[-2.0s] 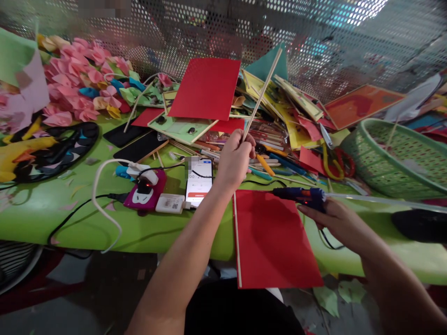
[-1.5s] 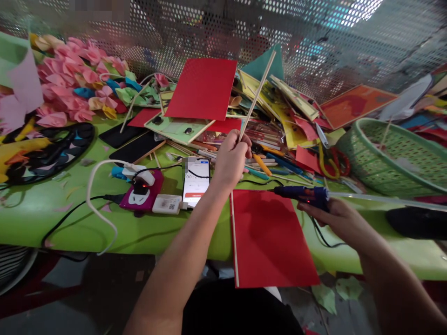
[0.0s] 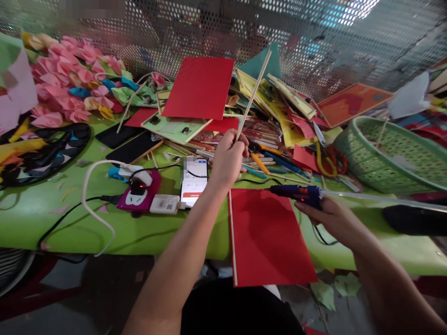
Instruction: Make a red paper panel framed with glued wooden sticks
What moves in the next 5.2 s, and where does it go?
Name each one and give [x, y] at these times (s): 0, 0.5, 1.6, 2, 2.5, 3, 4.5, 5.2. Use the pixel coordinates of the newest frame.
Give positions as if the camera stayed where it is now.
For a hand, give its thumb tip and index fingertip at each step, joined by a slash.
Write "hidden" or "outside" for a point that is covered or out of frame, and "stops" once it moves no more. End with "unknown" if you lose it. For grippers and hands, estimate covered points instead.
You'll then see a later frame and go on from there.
blue hot glue gun: [305, 195] [310, 196] [315, 197] [313, 197] [317, 197] stops
right hand: [293, 204]/[315, 217] [299, 204]/[322, 220] [303, 204]/[324, 219] [301, 204]/[322, 218] [306, 205]/[327, 219] [304, 204]/[326, 220] [309, 204]/[332, 221] [307, 204]/[327, 219]

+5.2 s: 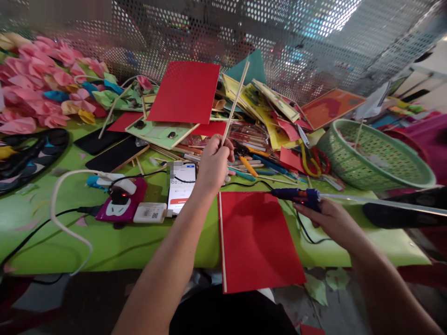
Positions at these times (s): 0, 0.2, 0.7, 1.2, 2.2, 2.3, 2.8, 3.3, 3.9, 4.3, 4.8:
blue hot glue gun: [305, 197] [305, 198] [312, 199] [308, 198] [304, 198] [306, 199] [367, 198] [343, 207] [350, 193] stops
thin wooden stick: [236, 102] [236, 102] [236, 102] [237, 101] [237, 101] [237, 102] [236, 102] [264, 126] [257, 189] [249, 193] [249, 193]
left hand: [229, 154]/[229, 150] [229, 154]/[229, 149] [229, 155]/[229, 150] [229, 154]/[230, 149] [230, 155]/[229, 150] [229, 155]/[230, 150] [231, 153]/[230, 149] [246, 148]/[242, 154] [245, 189]/[245, 191] [221, 179]/[224, 182] [219, 187]/[223, 189]
right hand: [293, 205]/[313, 218] [296, 205]/[313, 219] [302, 206]/[323, 224] [298, 206]/[320, 223] [294, 206]/[315, 222] [295, 206]/[317, 224] [351, 203]/[346, 204] [355, 206]/[357, 216] [279, 188]/[272, 190] [272, 191]/[265, 194] [268, 192]/[261, 195]

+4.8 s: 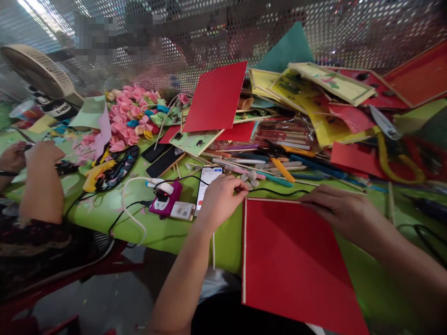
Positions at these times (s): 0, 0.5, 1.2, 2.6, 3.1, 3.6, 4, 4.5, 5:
right hand: [309, 201]/[299, 204] [307, 201]/[298, 203] [313, 198]/[301, 200] [323, 199]/[328, 201] [323, 197]/[327, 200] [322, 196]/[327, 200] [321, 196]/[327, 201] [319, 197]/[329, 202] [310, 205]/[289, 201]

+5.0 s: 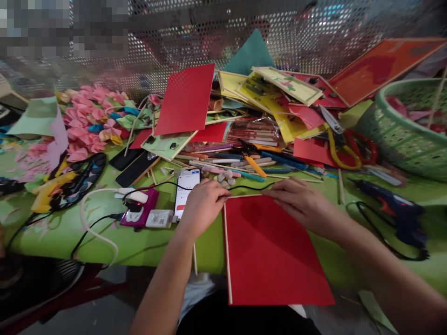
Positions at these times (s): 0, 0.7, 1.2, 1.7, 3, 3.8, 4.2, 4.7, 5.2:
red paper panel: [272, 250] [272, 250] [272, 250] [272, 250] [277, 253] [281, 258] [281, 258] [282, 255] [278, 265]
thin wooden stick: [251, 195] [250, 196] [248, 196] [247, 196] [257, 196] [254, 200] [255, 200] [260, 198] [242, 206]
left hand: [226, 196]/[231, 196] [223, 197]/[231, 199] [221, 200]/[227, 201] [220, 191]/[227, 192] [224, 200]/[229, 204] [228, 202]/[229, 206] [228, 203]/[229, 207] [228, 202]/[230, 207] [213, 223]/[213, 229]
right hand: [278, 198]/[261, 197] [273, 205]/[257, 200] [268, 207]/[255, 200] [265, 209]/[251, 197] [290, 190]/[285, 194] [281, 197]/[264, 199] [282, 197]/[264, 198] [297, 186]/[289, 190] [294, 186]/[288, 189]

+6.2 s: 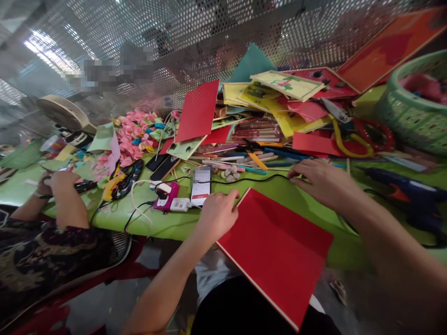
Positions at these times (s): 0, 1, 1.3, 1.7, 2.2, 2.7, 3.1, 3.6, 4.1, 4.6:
red paper panel: [275, 251] [273, 225] stops
thin wooden stick: [239, 203] [229, 224] stops
thin wooden stick: [283, 169] [283, 169] [283, 169] [284, 170] [266, 168] [260, 168] [264, 167] [262, 180] [249, 182] [251, 183]
left hand: [231, 206]/[236, 199] [229, 212]/[231, 195] [231, 211]/[233, 193] [232, 212]/[234, 194] [229, 178]/[235, 174] [238, 166]/[234, 167] [245, 162]/[247, 161] [259, 179]/[262, 181] [231, 176]/[235, 181] [235, 186]/[239, 189]
right hand: [293, 177]/[290, 180] [290, 179]/[288, 183] [293, 175]/[291, 179] [294, 172]/[289, 171] [294, 172]/[291, 174] [296, 171]/[293, 174] [294, 166]/[289, 158] [285, 180]/[281, 184] stops

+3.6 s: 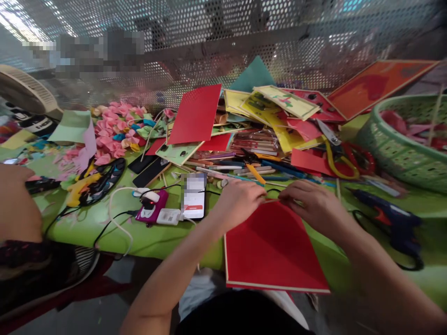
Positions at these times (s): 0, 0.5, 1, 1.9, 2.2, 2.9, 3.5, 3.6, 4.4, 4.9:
blue hot glue gun: [390, 216] [390, 216] [390, 216] [390, 216] [390, 216] [390, 216] [392, 217] [393, 214] [374, 219] [306, 207]
thin wooden stick: [271, 200] [258, 200] [257, 200] [261, 198] [260, 199] [264, 199] [277, 181] [281, 181] [254, 147] [235, 136]
left hand: [260, 194]/[262, 196] [230, 188]/[234, 194] [232, 198]/[236, 202] [234, 198]/[235, 201] [233, 197]/[235, 201] [235, 195]/[237, 198] [245, 192]/[245, 193] [248, 194]/[248, 195] [240, 173]/[238, 175] [232, 166]/[228, 167]
right hand: [286, 197]/[280, 201] [283, 199]/[282, 202] [282, 198]/[280, 202] [295, 195]/[289, 199] [292, 197]/[287, 202] [295, 188]/[293, 188] [391, 217]/[416, 228] [383, 215]/[414, 223] [386, 221]/[372, 228] [301, 219]/[298, 222]

